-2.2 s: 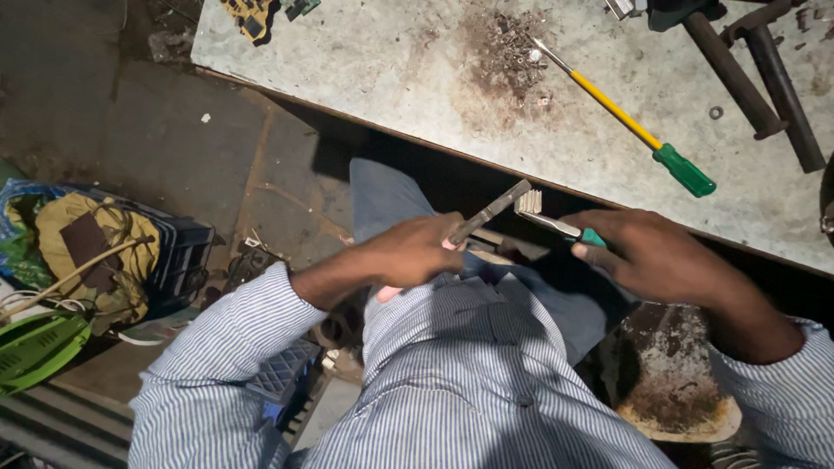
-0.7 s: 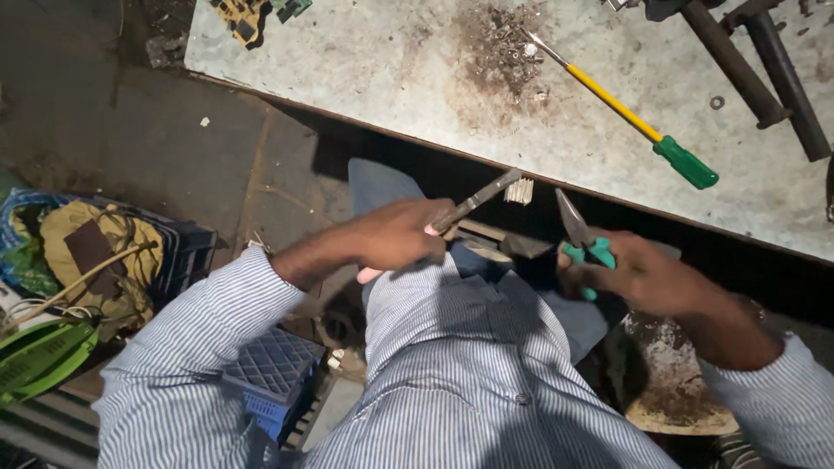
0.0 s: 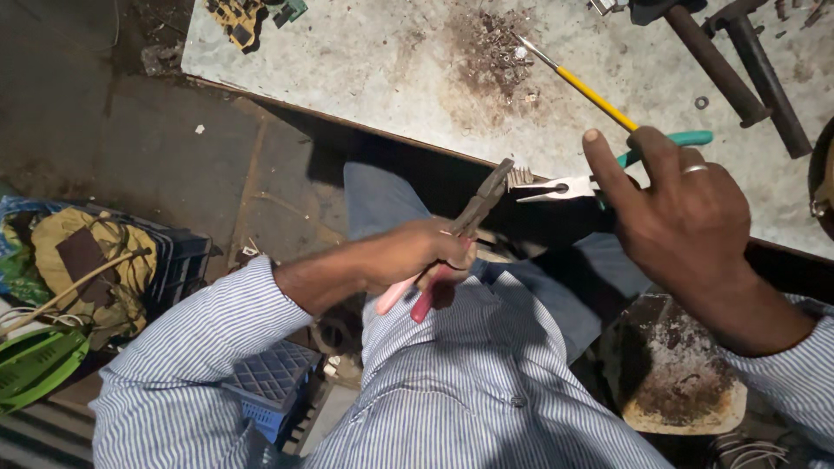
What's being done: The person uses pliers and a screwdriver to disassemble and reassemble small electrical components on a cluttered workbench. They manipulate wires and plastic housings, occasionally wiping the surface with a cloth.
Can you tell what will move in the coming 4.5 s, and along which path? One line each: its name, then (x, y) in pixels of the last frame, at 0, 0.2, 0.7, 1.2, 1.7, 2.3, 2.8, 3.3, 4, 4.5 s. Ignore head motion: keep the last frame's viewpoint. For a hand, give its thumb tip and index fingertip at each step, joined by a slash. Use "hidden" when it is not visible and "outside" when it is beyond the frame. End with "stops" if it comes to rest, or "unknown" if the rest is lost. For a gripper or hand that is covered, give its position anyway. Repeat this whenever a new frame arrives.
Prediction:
red and pink handled pliers: (463, 228) (468, 230) (470, 231) (469, 227) (467, 227) (467, 223) (465, 220) (467, 223) (471, 218) (472, 208)
teal handled needle-nose pliers: (610, 177) (612, 170) (608, 173) (600, 175) (602, 178) (600, 175) (595, 161) (597, 163) (598, 159) (601, 149)
small finned aluminium heat sink: (520, 177) (526, 180) (528, 181) (526, 176) (525, 180) (522, 174) (517, 174) (520, 173) (524, 163) (524, 152)
left hand: (463, 264)/(441, 267) (468, 266)/(443, 269) (472, 263)/(459, 276) (469, 260)/(447, 279) (468, 264)/(442, 281) (468, 260)/(460, 258) (462, 259)/(458, 259) (468, 263)/(452, 269) (475, 259)/(452, 267) (477, 250)/(468, 250)
right hand: (624, 160)/(599, 130) (629, 150)/(602, 116) (627, 159)/(605, 124) (635, 155)/(612, 119) (626, 150)/(629, 122) (629, 153)/(649, 155) (618, 137)/(620, 117) (621, 127)/(619, 94) (631, 130)/(660, 146) (632, 116)/(652, 128)

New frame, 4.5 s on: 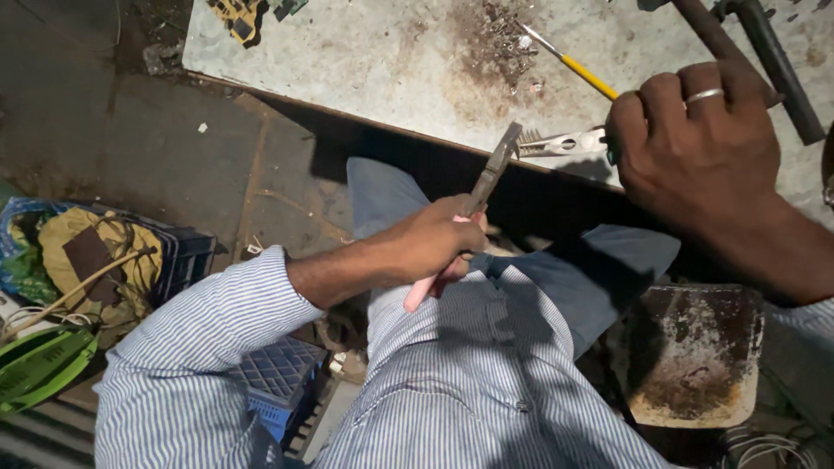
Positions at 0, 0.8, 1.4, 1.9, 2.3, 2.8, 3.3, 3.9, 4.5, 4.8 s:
red and pink handled pliers: (476, 201) (469, 208) (475, 213) (478, 213) (479, 216) (476, 213) (468, 200) (443, 178) (442, 204) (453, 205)
teal handled needle-nose pliers: (607, 141) (626, 184) (627, 149) (624, 150) (619, 156) (609, 158) (599, 155) (588, 194) (587, 174) (586, 162)
small finned aluminium heat sink: (529, 143) (526, 146) (533, 153) (535, 152) (533, 160) (529, 156) (517, 149) (516, 164) (504, 150) (511, 156)
left hand: (481, 243)/(471, 244) (470, 248)/(456, 252) (475, 251)/(452, 265) (479, 249)/(451, 267) (480, 249)/(448, 267) (480, 245)/(450, 262) (481, 227)/(471, 253) (423, 212)/(413, 177) (441, 239)/(434, 233) (456, 245)/(448, 250)
right hand: (640, 106)/(660, 118) (620, 202)/(596, 150) (668, 118)/(635, 86) (692, 120)/(641, 91) (647, 120)/(657, 101) (652, 121)/(663, 122) (632, 132)/(648, 144) (556, 233)/(569, 208) (589, 174)/(580, 135) (599, 132)/(591, 103)

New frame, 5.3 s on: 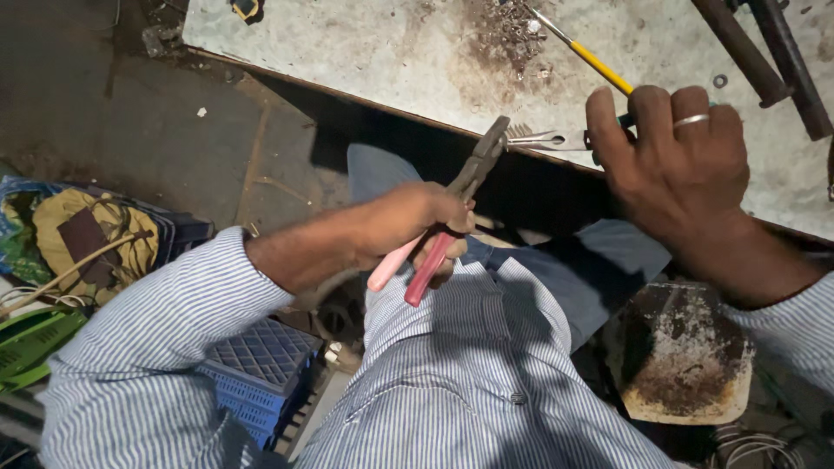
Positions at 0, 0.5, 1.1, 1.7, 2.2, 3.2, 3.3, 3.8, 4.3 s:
red and pink handled pliers: (457, 191) (457, 176) (416, 130) (416, 150) (415, 164) (450, 190) (456, 189) (467, 195) (449, 191)
teal handled needle-nose pliers: (590, 139) (588, 133) (585, 204) (526, 210) (630, 80) (577, 123) (577, 120) (588, 117) (588, 117)
small finned aluminium heat sink: (519, 134) (519, 124) (500, 113) (482, 102) (465, 102) (490, 129) (497, 131) (515, 150) (517, 148)
left hand: (467, 228)/(443, 235) (467, 210)/(454, 222) (378, 144)/(379, 109) (413, 193)/(407, 170) (419, 202)/(421, 200) (462, 224)/(462, 227) (461, 228)/(467, 209) (463, 229)/(469, 212) (466, 232)/(481, 217)
right hand: (608, 114)/(613, 92) (598, 127)/(609, 111) (558, 237)/(557, 241) (517, 227)/(499, 238) (646, 92)/(655, 72) (569, 137)/(585, 95) (570, 135)/(587, 91) (515, 166)/(515, 129) (516, 168)/(524, 133)

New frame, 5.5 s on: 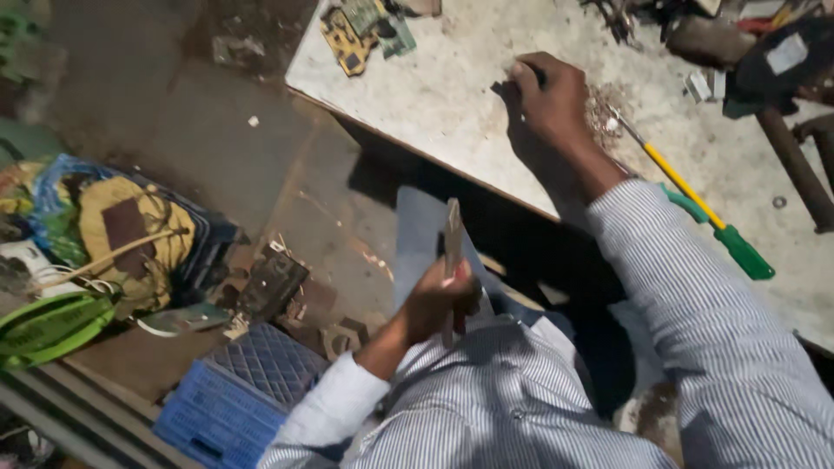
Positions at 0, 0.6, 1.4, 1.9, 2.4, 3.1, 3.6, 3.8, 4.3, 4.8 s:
red and pink handled pliers: (452, 261) (443, 255) (558, 351) (564, 380) (554, 343) (664, 304) outside outside (833, 239) outside
yellow screwdriver with green handle: (695, 199) (695, 199) (695, 199) (695, 199) (695, 199) (695, 199) (695, 199) (695, 199) (695, 199) (714, 211)
left hand: (463, 283)/(460, 288) (456, 270)/(452, 272) (547, 336)/(538, 307) (546, 354)/(539, 328) (535, 325)/(529, 302) (512, 166)/(504, 160) (510, 103)/(496, 94) (501, 104)/(490, 98) (490, 109)/(481, 102) (501, 107)/(491, 101)
right hand: (516, 65)/(515, 62) (510, 126)/(508, 117) (533, 372)/(522, 328) (534, 393)/(538, 364) (532, 367)/(536, 338) (615, 292)/(635, 282) (773, 250)/outside (772, 236)/outside (762, 243)/(818, 234) (725, 241)/(780, 221)

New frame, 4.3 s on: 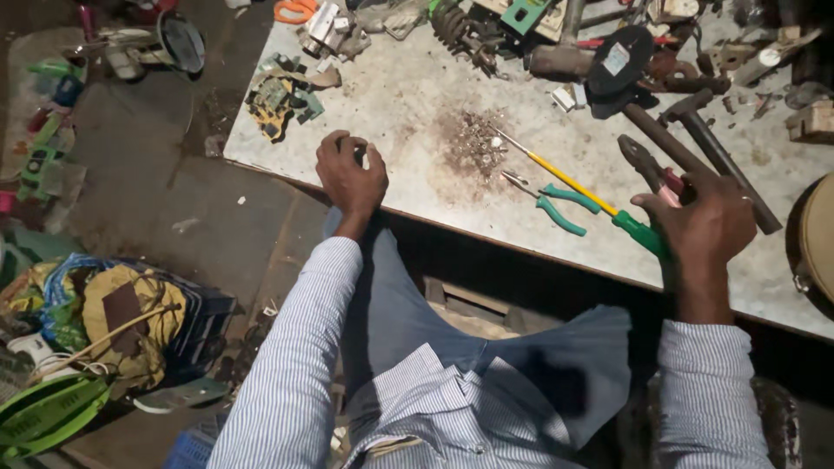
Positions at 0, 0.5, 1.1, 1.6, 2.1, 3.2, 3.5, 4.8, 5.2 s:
teal handled needle-nose pliers: (546, 198) (546, 198) (616, 179) stops
yellow screwdriver with green handle: (584, 191) (591, 189) (660, 175) (651, 175) stops
rusty motor part with black labelled disc: (619, 66) (619, 66) (619, 66) (623, 70) (514, 179) (504, 200) (508, 197) (666, 25) outside
left hand: (372, 149)/(363, 146) (381, 146)/(373, 144) (386, 147)/(378, 145) (381, 148)/(372, 146) (480, 194)/(468, 152) (465, 215)/(477, 173) (473, 220)/(482, 171) (479, 213)/(462, 183) (478, 208)/(464, 186)
right hand: (636, 205)/(675, 185) (592, 209)/(623, 180) (622, 169)/(642, 145) (662, 95)/(670, 75) (547, 213)/(550, 186) (535, 241)/(534, 221) (530, 233)/(550, 208) (643, 86)/(670, 63) (639, 26)/(668, 3)

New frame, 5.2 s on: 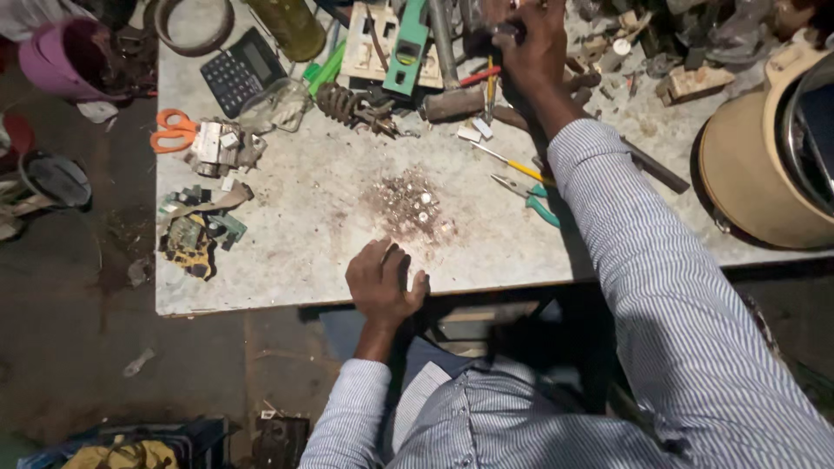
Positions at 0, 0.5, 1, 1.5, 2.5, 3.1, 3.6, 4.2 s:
rusty motor part with black labelled disc: (495, 18) (504, 60) (504, 60) (504, 60) (504, 60) (504, 60) hidden hidden
twisted wire with cream plastic connector: hidden hidden hidden hidden (461, 249) (471, 285) (474, 273) (458, 275)
left hand: (423, 266)/(400, 251) (424, 268)/(405, 255) (422, 266)/(404, 255) (421, 266)/(405, 254) (374, 318)/(403, 312) (403, 328)/(404, 321) (408, 341)/(398, 319) (409, 361)/(381, 335)
right hand: (497, 39)/(514, 15) (550, 100)/(562, 67) (563, 56)/(565, 49) unknown

